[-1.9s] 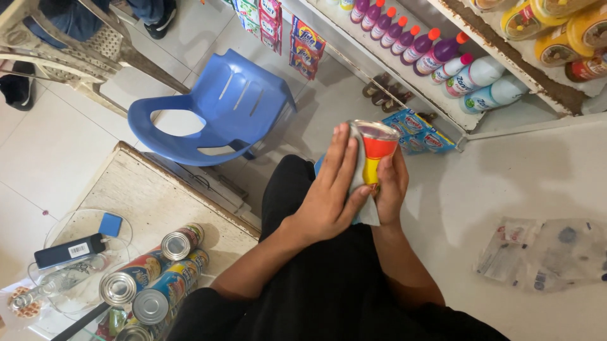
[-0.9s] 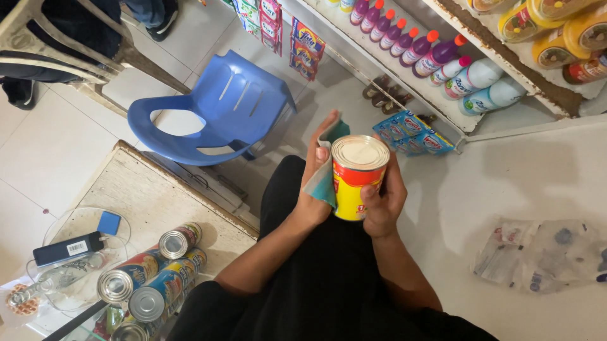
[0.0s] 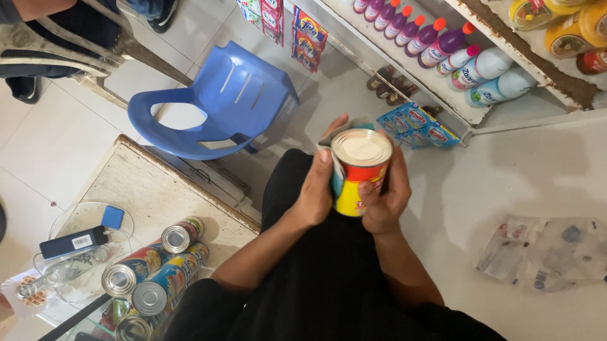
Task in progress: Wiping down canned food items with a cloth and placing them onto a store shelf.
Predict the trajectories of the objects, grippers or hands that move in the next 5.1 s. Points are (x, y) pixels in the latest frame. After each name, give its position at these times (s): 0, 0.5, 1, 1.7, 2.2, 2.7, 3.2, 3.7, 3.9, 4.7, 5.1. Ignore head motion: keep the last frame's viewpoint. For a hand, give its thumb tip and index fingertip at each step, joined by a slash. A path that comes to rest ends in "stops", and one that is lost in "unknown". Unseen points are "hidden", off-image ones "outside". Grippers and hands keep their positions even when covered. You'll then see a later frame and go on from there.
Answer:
yellow and red Alaska milk can: (359, 172) (351, 181) (370, 167) (347, 181) (353, 172) (373, 174) (372, 156) (387, 159) (391, 158) (381, 151) hidden
teal, grey and blue striped cloth: (336, 161) (320, 144) (314, 148) (317, 146) (315, 151) (316, 145) (342, 150) (367, 160) (356, 169) (361, 134) (379, 150)
left hand: (327, 155)/(343, 116) (291, 137)/(318, 99) (274, 121)/(328, 94) (287, 125)/(331, 97) (297, 132)/(336, 104) (287, 116)/(337, 94) (378, 163)/(365, 113) (355, 148)/(343, 107) (343, 159)/(335, 157) (392, 192)/(391, 151) (371, 179)/(371, 137)
right hand: (361, 187)/(382, 132) (340, 201)/(371, 146) (356, 183)/(397, 135) (335, 198)/(364, 143) (339, 188)/(373, 136) (379, 187)/(393, 135) (393, 151)/(366, 139) (410, 143)/(384, 129) (416, 145)/(385, 132) (405, 138)/(377, 132) (403, 140)/(378, 135)

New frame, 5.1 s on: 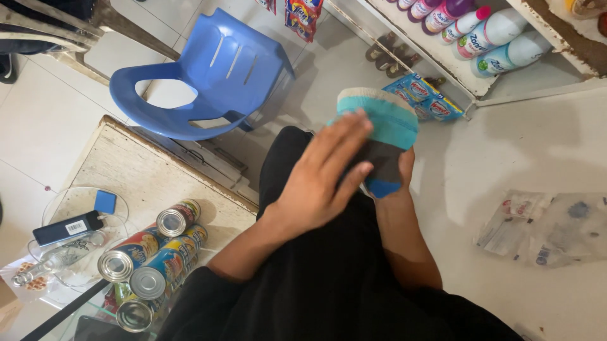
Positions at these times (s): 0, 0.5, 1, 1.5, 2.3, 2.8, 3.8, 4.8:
yellow and red Alaska milk can: hidden hidden hidden hidden (359, 156) (395, 114) (367, 71) outside
teal, grey and blue striped cloth: (377, 137) (390, 136) (387, 137) (377, 137) (343, 134) (373, 107) (353, 51) outside
left hand: (369, 169)/(369, 124) (374, 175)/(358, 124) (371, 170)/(359, 127) (377, 154)/(358, 97) (342, 126)/(335, 80) (377, 126)/(361, 79) (356, 13)/outside outside
right hand: (405, 121)/(379, 116) (409, 125)/(385, 120) (406, 128)/(386, 123) (394, 140)/(378, 134) (356, 152)/(363, 123) (402, 105)/(400, 88) (378, 58)/(375, 50) outside

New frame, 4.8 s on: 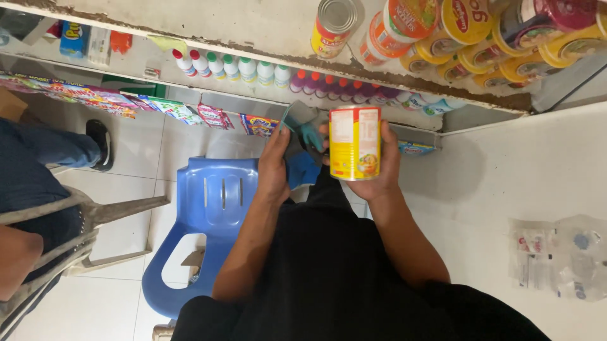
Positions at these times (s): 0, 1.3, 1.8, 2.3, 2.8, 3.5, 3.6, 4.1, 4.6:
yellow and red Alaska milk can: (355, 143) (334, 65) outside outside outside outside stops
teal, grey and blue striped cloth: (302, 147) (299, 91) outside outside outside outside outside (257, 8) (279, 2)
left hand: (286, 130)/(286, 113) (317, 86)/(307, 61) (329, 9)/outside outside (309, 10)/outside (307, 10)/outside (306, 11)/outside outside (305, 1)/outside
right hand: (390, 120)/(339, 113) (357, 70)/(339, 60) outside outside outside (310, 4)/outside (310, 5)/outside stops

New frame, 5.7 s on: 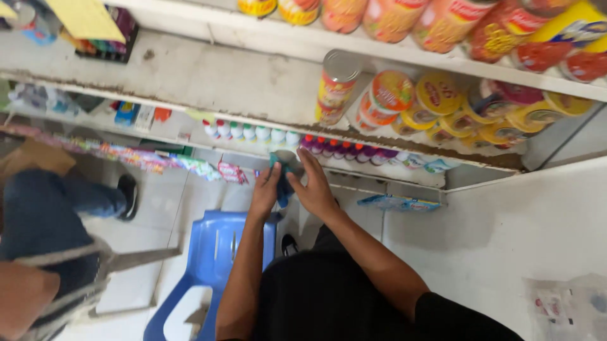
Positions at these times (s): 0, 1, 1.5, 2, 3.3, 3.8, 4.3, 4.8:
teal, grey and blue striped cloth: (284, 173) (319, 256) (345, 292) outside outside outside outside outside
left hand: (277, 164)/(284, 175) (310, 248)/(321, 259) (350, 309)/(345, 304) outside outside outside outside outside
right hand: (288, 175)/(298, 149) (324, 226)/(317, 217) (342, 265)/(332, 261) outside outside outside outside outside

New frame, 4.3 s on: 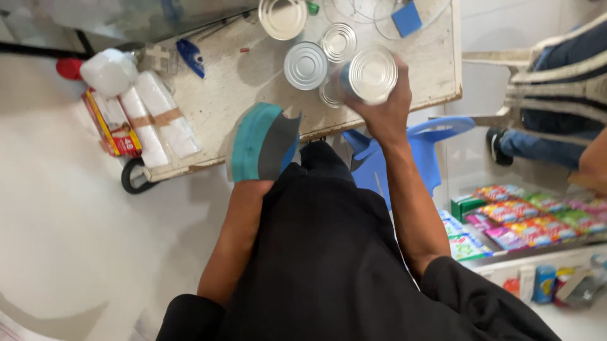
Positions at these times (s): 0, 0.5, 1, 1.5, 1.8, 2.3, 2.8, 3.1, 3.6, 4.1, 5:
teal, grey and blue striped cloth: (264, 142) (369, 131) (481, 234) (563, 308) outside outside (603, 324) (588, 314) (606, 332) outside outside
blue Angel milk can: (368, 78) (393, 177) (512, 273) (565, 340) (562, 339) (573, 335) (602, 327) outside outside outside outside
left hand: (260, 125)/(275, 111) (351, 133)/(363, 119) (485, 234)/(496, 221) (575, 313)/(573, 301) outside outside outside outside outside outside outside
right hand: (341, 96)/(381, 54) (353, 190)/(403, 148) (482, 282)/(527, 256) outside/(579, 325) outside/(567, 318) outside/(579, 330) outside/(601, 316) (575, 290)/outside (606, 340)/outside (605, 334)/outside outside

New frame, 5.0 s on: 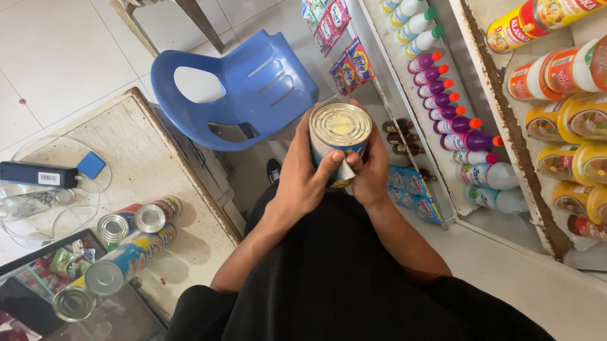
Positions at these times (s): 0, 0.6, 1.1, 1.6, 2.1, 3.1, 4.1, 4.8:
teal, grey and blue striped cloth: (332, 169) (376, 159) (374, 177) (336, 225) (323, 233) (319, 232) (339, 238) (337, 243)
blue Angel milk can: (340, 140) (388, 138) (388, 161) (336, 181) (337, 196) (335, 200) (345, 198) (355, 211)
left hand: (345, 154)/(318, 102) (407, 177)/(372, 109) (412, 192)/(383, 135) (347, 208)/(324, 146) (337, 215)/(332, 155) (346, 230)/(333, 160) (361, 231)/(341, 169) (356, 247)/(358, 180)
right hand: (348, 161)/(356, 104) (413, 158)/(392, 107) (418, 157)/(391, 131) (338, 231)/(362, 172) (375, 216)/(353, 182) (373, 217)/(347, 188) (341, 238)/(363, 190) (396, 218)/(368, 198)

